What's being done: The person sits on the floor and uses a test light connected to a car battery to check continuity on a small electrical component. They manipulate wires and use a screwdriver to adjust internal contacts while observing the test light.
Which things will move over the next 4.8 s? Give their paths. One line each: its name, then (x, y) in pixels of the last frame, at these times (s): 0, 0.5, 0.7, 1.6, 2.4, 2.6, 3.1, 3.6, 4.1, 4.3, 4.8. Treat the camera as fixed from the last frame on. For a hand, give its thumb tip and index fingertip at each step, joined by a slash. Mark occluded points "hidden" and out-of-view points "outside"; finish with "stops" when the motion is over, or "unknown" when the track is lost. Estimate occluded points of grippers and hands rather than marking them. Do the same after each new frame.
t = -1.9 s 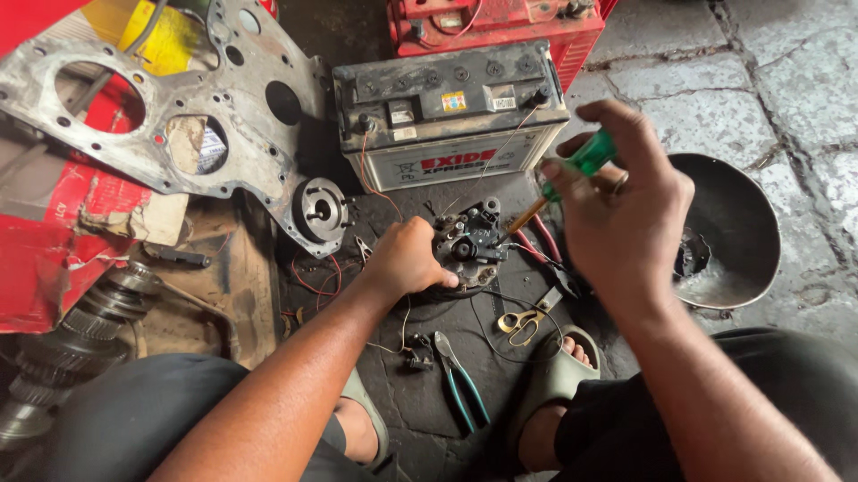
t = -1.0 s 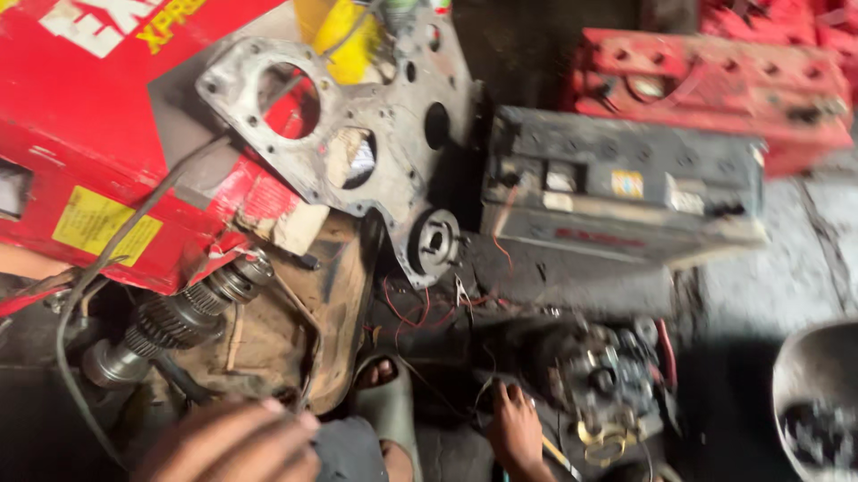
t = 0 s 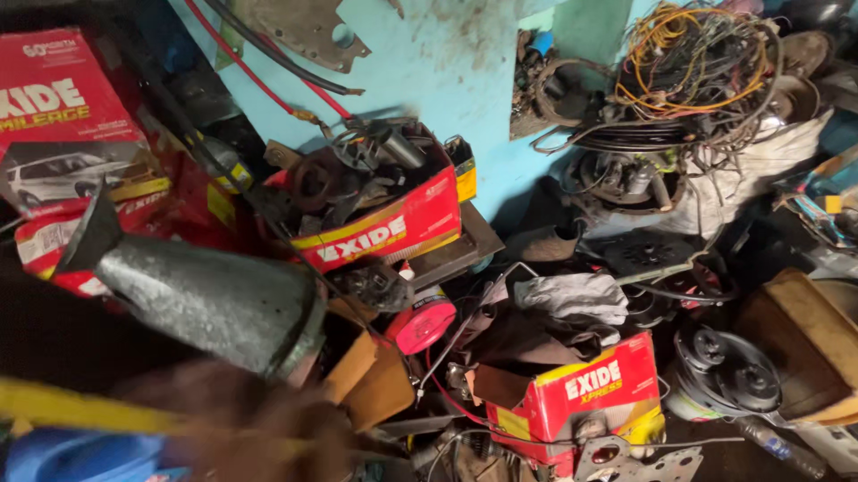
left hand: (389, 380)/(388, 369) (362, 267)/(358, 263) (355, 261)/(351, 257) outside outside outside outside outside outside outside outside
right hand: (534, 465)/(534, 459) (416, 191)/(425, 195) (400, 179)/(418, 181) outside outside outside outside outside outside outside outside

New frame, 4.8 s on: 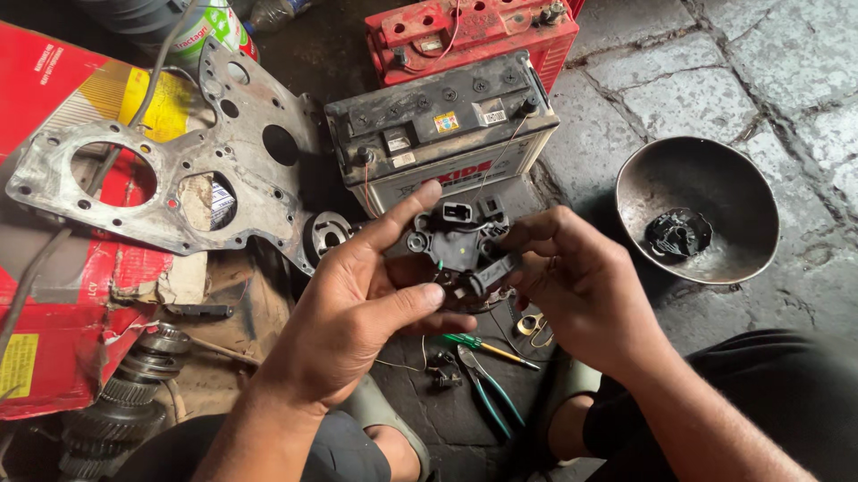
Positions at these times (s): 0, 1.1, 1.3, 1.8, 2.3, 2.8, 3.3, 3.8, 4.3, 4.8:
black voltage regulator with brush holder: (460, 249) (172, 176) (174, 178) (304, 201) (384, 234) (439, 267) (407, 247) (391, 246) (407, 255) (419, 253)
short white wire: (405, 361) (405, 361) (412, 311) (452, 302) (511, 306) (536, 280) (525, 273) (452, 307) (459, 297) (462, 299)
left hand: (432, 290)/(439, 193) (221, 225)/(117, 156) (219, 226)/(127, 151) (332, 273)/(258, 154) (386, 270)/(364, 203) (439, 281)/(427, 255) (409, 261)/(383, 207) (397, 256)/(368, 208) (417, 270)/(382, 216) (438, 289)/(390, 219)
right hand: (523, 258)/(511, 235) (391, 330)/(404, 313) (374, 322)/(388, 300) (422, 343)/(416, 365) (459, 346)/(438, 320) (500, 306)/(482, 289) (505, 282)/(473, 267) (443, 323)/(428, 320) (443, 317)/(428, 317) (449, 317)/(434, 314)

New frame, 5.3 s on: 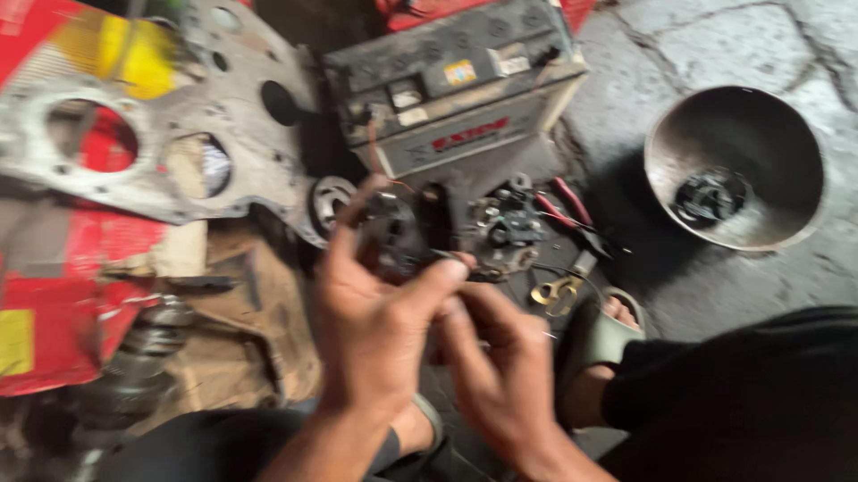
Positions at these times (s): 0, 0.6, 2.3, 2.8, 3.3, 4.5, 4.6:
black voltage regulator with brush holder: (413, 228) (283, 165) (203, 127) outside (129, 79) (481, 102) (483, 112)
short white wire: (440, 275) (393, 286) (315, 266) (181, 230) (298, 231) hidden hidden
left hand: (447, 259)/(386, 177) (333, 206)/(266, 126) (276, 159)/(160, 52) (43, 178)/outside (213, 107)/(71, 16) (520, 183)/outside (521, 189)/(498, 24)
right hand: (438, 300)/(427, 284) (585, 245)/(570, 252) (848, 253)/(827, 254) unknown

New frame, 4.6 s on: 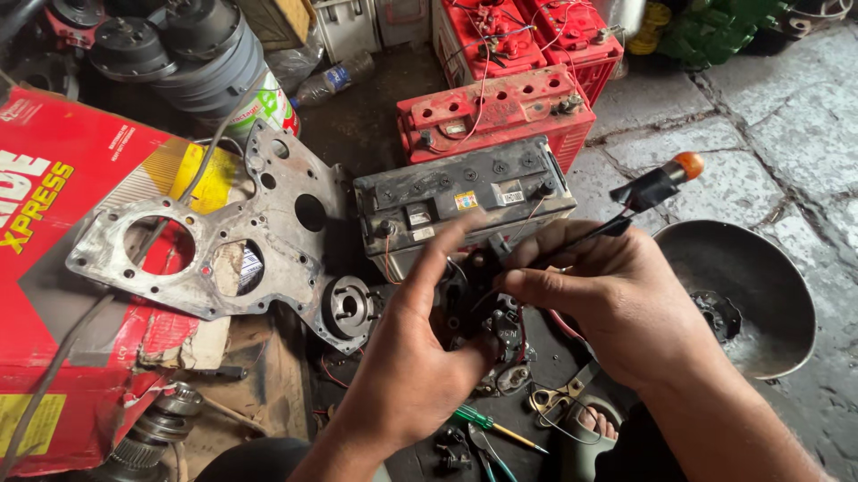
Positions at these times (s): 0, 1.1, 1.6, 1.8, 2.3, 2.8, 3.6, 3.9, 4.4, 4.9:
black voltage regulator with brush holder: (469, 278) (436, 263) (431, 254) (431, 254) (430, 253) (432, 254) (431, 255) (432, 255) (432, 260) (438, 267)
short white wire: hidden (452, 381) (452, 354) (452, 354) (454, 351) (457, 352) (454, 360) (456, 361) (458, 368) (460, 375)
test light with amber bulb: (656, 186) (680, 179) (748, 236) (744, 235) (715, 207) (717, 227) (714, 211) (724, 223) (709, 221) (703, 214)
left hand: (497, 340)/(482, 217) (463, 310)/(438, 207) (450, 301)/(429, 212) (449, 302)/(429, 213) (450, 300)/(428, 212) (455, 303)/(431, 211) (452, 304)/(428, 213) (456, 308)/(430, 213) (467, 315)/(418, 206) (475, 322)/(422, 207)
right hand: (516, 282)/(515, 276) (537, 243)/(543, 233) (528, 251)/(540, 254) (526, 251)/(538, 250) (540, 244)/(548, 234) (539, 245)/(547, 236) (537, 252)/(545, 246) (536, 250)/(548, 246) (538, 250)/(552, 248) (543, 256)/(564, 250)

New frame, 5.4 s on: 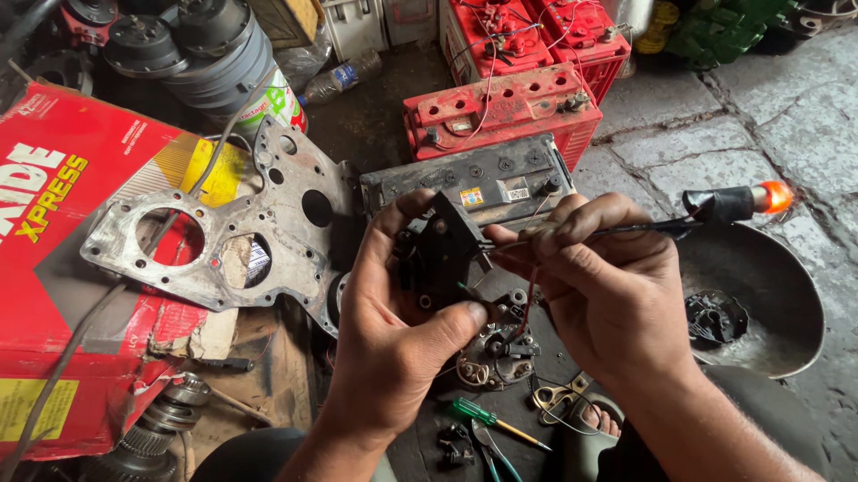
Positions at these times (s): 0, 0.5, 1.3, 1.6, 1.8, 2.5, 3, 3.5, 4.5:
test light with amber bulb: (732, 204) (744, 206) (719, 196) (701, 190) (687, 183) (702, 190) (713, 199) (716, 200) (700, 200)

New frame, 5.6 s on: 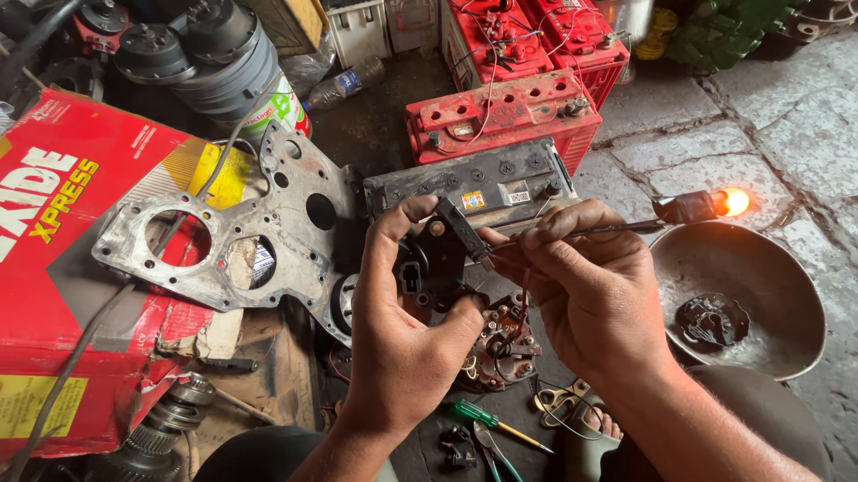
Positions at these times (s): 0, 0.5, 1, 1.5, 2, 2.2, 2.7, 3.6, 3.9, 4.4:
black voltage regulator with brush holder: (441, 254) (443, 250) (466, 262) (529, 213) (493, 268) (491, 267) (421, 410) (457, 347) (494, 291) (494, 298)
short white wire: (469, 363) (471, 358) (458, 366) (447, 373) (430, 368) (428, 361) (421, 304) (420, 240) (419, 355) (429, 356)
test light with amber bulb: (693, 208) (715, 188) (565, 160) (724, 131) (630, 149) (629, 146) (527, 344) (647, 351) (710, 277) (691, 278)
left hand: (471, 300)/(435, 202) (472, 299)/(435, 199) (483, 311)/(459, 208) (463, 291)/(428, 198) (420, 260)/(431, 255) (413, 263)/(428, 250) (344, 220)/(395, 214) (416, 248)/(439, 248) (444, 272)/(463, 265) (423, 274)/(439, 276)
right hand: (541, 239)/(553, 235) (560, 228)/(571, 219) (502, 262)/(489, 233) (569, 217)/(559, 194) (532, 260)/(518, 235) (534, 260)/(519, 236) (451, 392)/(425, 362) (483, 333)/(464, 296) (530, 280)/(514, 244) (528, 282)/(514, 245)

